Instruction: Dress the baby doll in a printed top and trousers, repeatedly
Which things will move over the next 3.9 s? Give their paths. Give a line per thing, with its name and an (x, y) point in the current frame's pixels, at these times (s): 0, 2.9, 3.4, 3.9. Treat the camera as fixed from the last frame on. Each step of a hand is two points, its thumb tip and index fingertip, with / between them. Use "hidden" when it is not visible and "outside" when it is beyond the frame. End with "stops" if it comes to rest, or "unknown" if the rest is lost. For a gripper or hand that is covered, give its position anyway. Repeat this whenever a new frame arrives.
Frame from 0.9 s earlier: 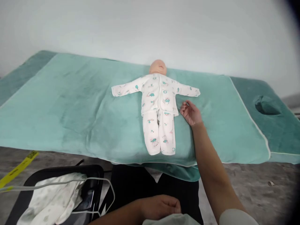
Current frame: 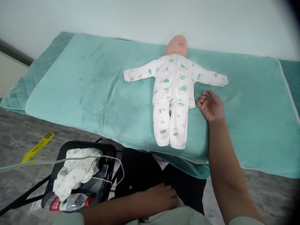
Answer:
crumpled cream patterned baby garment: (76, 169) hidden (172, 96) (234, 87)
right hand: (210, 92)/(210, 93) (197, 103)/(193, 95) (177, 105)/(185, 84) (218, 98)/(227, 81)

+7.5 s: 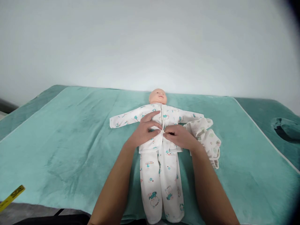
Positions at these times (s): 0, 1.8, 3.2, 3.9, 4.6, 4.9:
baby doll: (160, 128) (160, 128) (158, 130) (161, 129) (169, 129) (169, 129)
white top with teal print: (161, 128) (150, 124) (140, 128) (137, 132) (143, 132) (143, 133)
left hand: (159, 130)/(162, 130) (140, 116)/(141, 109) (132, 112)/(134, 114) (131, 112)/(132, 115) (132, 122)/(134, 119) (135, 120)/(133, 118)
right hand: (166, 133)/(173, 137) (165, 117)/(162, 112) (141, 114)/(141, 114) (137, 119)/(138, 115) (146, 112)/(147, 107) (147, 112)/(148, 107)

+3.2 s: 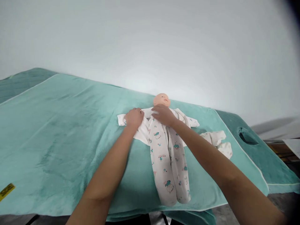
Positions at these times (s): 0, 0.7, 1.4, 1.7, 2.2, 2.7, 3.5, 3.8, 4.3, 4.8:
baby doll: (164, 129) (164, 130) (172, 130) (172, 129) (172, 130) (169, 131) (171, 130) (168, 129) (164, 130) (162, 129)
white top with teal print: (146, 127) (145, 131) (150, 132) (150, 132) (150, 130) (148, 131) (193, 128) (195, 128) (195, 128) (193, 130)
left hand: (140, 111)/(140, 113) (140, 111)/(139, 114) (140, 121)/(141, 118) (143, 119)/(139, 117) (138, 115)/(135, 113) (137, 119)/(132, 117) (173, 117)/(175, 111) (180, 120)/(176, 116) (172, 119)/(172, 115) (176, 120)/(177, 114)
right hand: (153, 114)/(151, 114) (145, 118)/(144, 115) (155, 112)/(154, 108) (156, 112)/(156, 108) (155, 113)/(155, 108) (153, 116)/(152, 109) (189, 121)/(195, 122) (190, 121)/(196, 122) (194, 121)/(194, 124) (194, 121)/(192, 125)

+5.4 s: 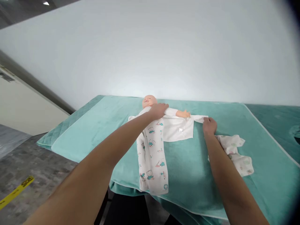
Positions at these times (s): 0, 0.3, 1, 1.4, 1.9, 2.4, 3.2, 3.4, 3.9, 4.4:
baby doll: (150, 127) (156, 130) (156, 128) (159, 126) stops
white trousers with teal print: (152, 155) (152, 155) (155, 154) (156, 151) (155, 156) (154, 160) (153, 165) (153, 168) (155, 172) (155, 176)
left hand: (165, 113)/(166, 110) (177, 121)/(176, 114) (148, 127)/(147, 121) (153, 123)/(149, 118) (150, 125)/(147, 130) (148, 132)/(148, 129) (147, 148)/(147, 141) (148, 155)/(143, 153) (149, 181)/(150, 151) (146, 186)/(150, 166)

